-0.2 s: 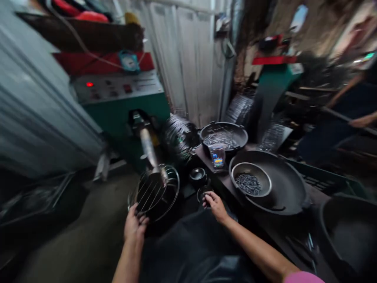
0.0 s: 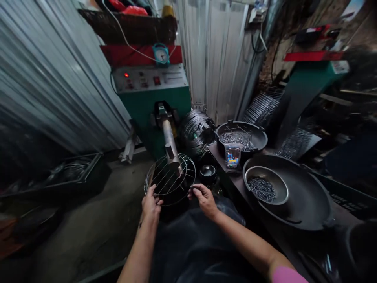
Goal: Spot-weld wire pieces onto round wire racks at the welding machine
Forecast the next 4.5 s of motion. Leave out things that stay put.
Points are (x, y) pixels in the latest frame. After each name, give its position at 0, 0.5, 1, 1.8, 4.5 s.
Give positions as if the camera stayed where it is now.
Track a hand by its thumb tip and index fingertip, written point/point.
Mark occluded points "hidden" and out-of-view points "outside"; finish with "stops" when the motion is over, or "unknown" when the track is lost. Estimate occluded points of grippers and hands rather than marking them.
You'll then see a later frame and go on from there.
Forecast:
short wire piece: (192, 189) (185, 185) (181, 183) (181, 180) hidden
left hand: (156, 184)/(153, 192) (155, 181)/(150, 188) (152, 178)/(146, 186) (152, 176)/(148, 183) unknown
right hand: (195, 189)/(192, 188) (186, 186)/(184, 187) (182, 183)/(181, 184) (181, 180)/(180, 181) (265, 182)/(261, 182)

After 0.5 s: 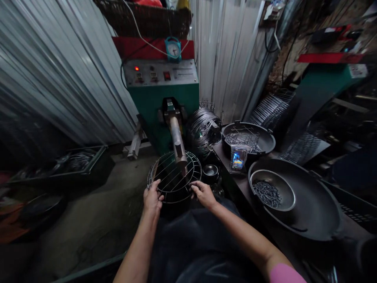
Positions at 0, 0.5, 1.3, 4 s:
right hand: (191, 186)/(189, 187) (188, 184)/(186, 184) (186, 180)/(185, 181) (271, 187)/(266, 187)

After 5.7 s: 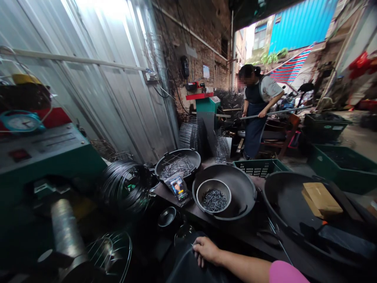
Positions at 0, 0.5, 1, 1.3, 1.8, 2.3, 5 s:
short wire piece: (193, 245) (192, 248) (159, 244) (115, 277) (111, 279) (108, 276) hidden
right hand: (192, 248)/(193, 249) (192, 249)/(191, 250) (161, 249)/(160, 249) (115, 281)/(114, 282) (111, 282)/(111, 282) (109, 280)/(110, 280) (206, 204)/(207, 202)

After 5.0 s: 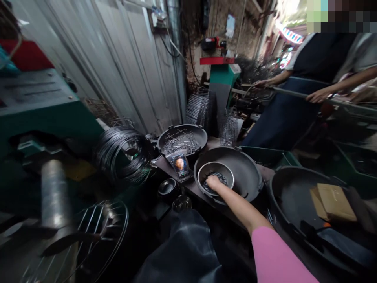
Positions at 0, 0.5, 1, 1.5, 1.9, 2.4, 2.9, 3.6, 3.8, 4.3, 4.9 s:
round wire rack: hidden hidden (84, 247) (79, 245) (74, 244) stops
short wire piece: hidden hidden (183, 220) (143, 219) (110, 241) (105, 241) (106, 240) (105, 237) (106, 237) (105, 238) (109, 237)
right hand: (207, 185)/(208, 183) (207, 186)/(206, 186) (188, 220)/(186, 224) (144, 220)/(143, 219) (110, 244)/(110, 244) (105, 243)/(106, 243) (108, 240)/(108, 240) (108, 237)/(106, 239) (108, 238)/(106, 239) (106, 237)/(108, 236) (110, 236)/(109, 235)

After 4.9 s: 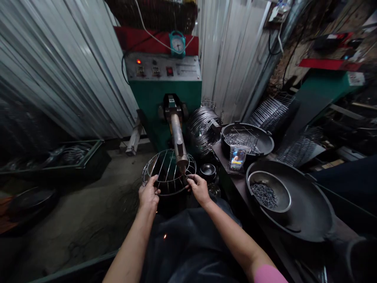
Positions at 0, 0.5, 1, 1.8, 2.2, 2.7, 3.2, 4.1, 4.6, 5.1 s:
round wire rack: (169, 171) (168, 174) (170, 178) (174, 185) (180, 186) (183, 185) (184, 186) (183, 184) (184, 184) (186, 187)
right hand: (188, 178)/(186, 177) (205, 192)/(202, 188) (214, 193)/(211, 192) (192, 175)/(191, 177) (189, 182)/(190, 183) (189, 178)/(189, 179) (190, 181)/(191, 181) (188, 177)/(189, 180) (194, 189)/(195, 190) (193, 184)/(194, 185)

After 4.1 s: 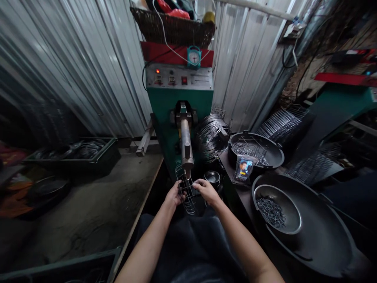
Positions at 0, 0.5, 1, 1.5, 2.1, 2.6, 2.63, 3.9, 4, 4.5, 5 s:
left hand: (181, 180)/(183, 185) (186, 201)/(179, 186) (189, 199)/(181, 185) (188, 199)/(180, 186) (186, 198)/(179, 185) (186, 194)/(179, 182) (186, 194)/(179, 183) (184, 189)/(181, 186) (183, 188)/(181, 186) (183, 188)/(183, 190) (180, 198)/(176, 187)
right hand: (192, 184)/(193, 187) (198, 198)/(198, 198) (197, 192)/(197, 193) (198, 191)/(198, 193) (199, 196)/(199, 197) (197, 191)/(197, 193) (197, 191)/(197, 192) (194, 189)/(194, 190) (192, 186)/(192, 187) (199, 195)/(201, 197) (200, 204)/(199, 203)

